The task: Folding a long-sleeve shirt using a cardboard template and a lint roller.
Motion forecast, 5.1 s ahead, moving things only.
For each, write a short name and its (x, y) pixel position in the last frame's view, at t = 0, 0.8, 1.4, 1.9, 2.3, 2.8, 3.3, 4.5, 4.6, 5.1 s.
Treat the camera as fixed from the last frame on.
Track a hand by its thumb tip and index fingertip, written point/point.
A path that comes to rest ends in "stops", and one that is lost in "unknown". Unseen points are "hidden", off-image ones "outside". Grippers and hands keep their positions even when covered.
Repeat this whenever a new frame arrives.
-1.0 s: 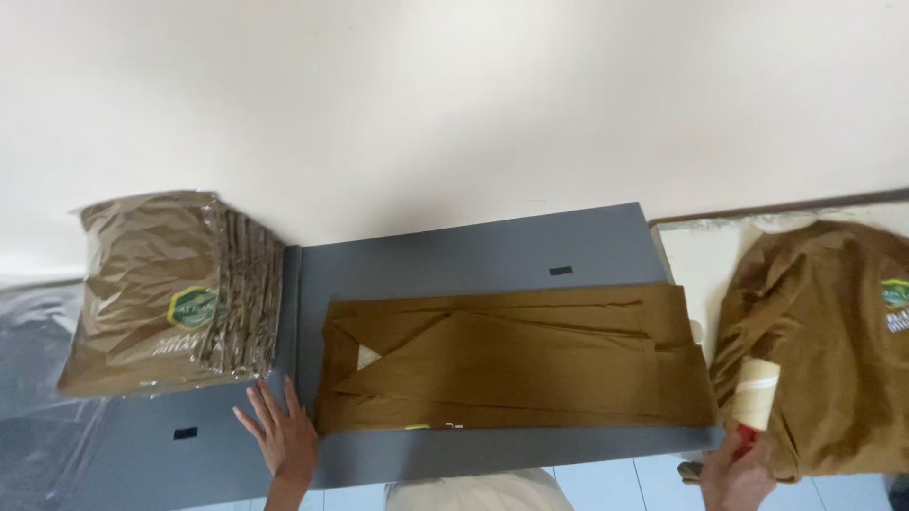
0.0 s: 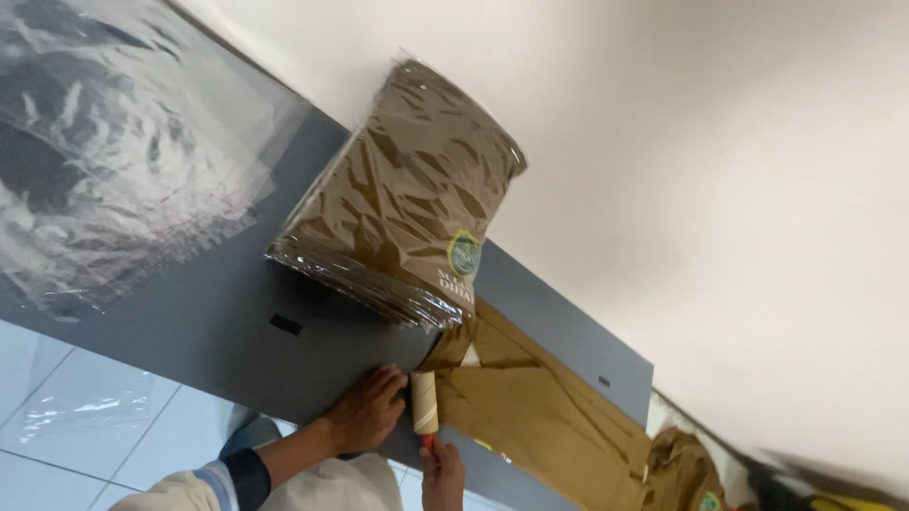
lint roller with red handle: (426, 417) (454, 376) (515, 409) outside outside outside outside outside outside hidden
white cardboard folding template: (470, 358) (470, 358) (470, 358) (470, 358) (470, 358) (470, 358) (650, 509) outside outside outside
left hand: (394, 414)/(394, 401) (380, 460)/(388, 412) (449, 441)/(437, 429) (549, 464)/(563, 423) (540, 469)/(544, 422) (486, 460)/(487, 419) (459, 447)/(456, 409) (439, 437)/(437, 401) (443, 439)/(439, 403) (467, 448)/(458, 409)
right hand: (424, 454)/(431, 442) (449, 405)/(450, 403) (499, 432)/(499, 422) outside outside outside outside/(656, 506) unknown

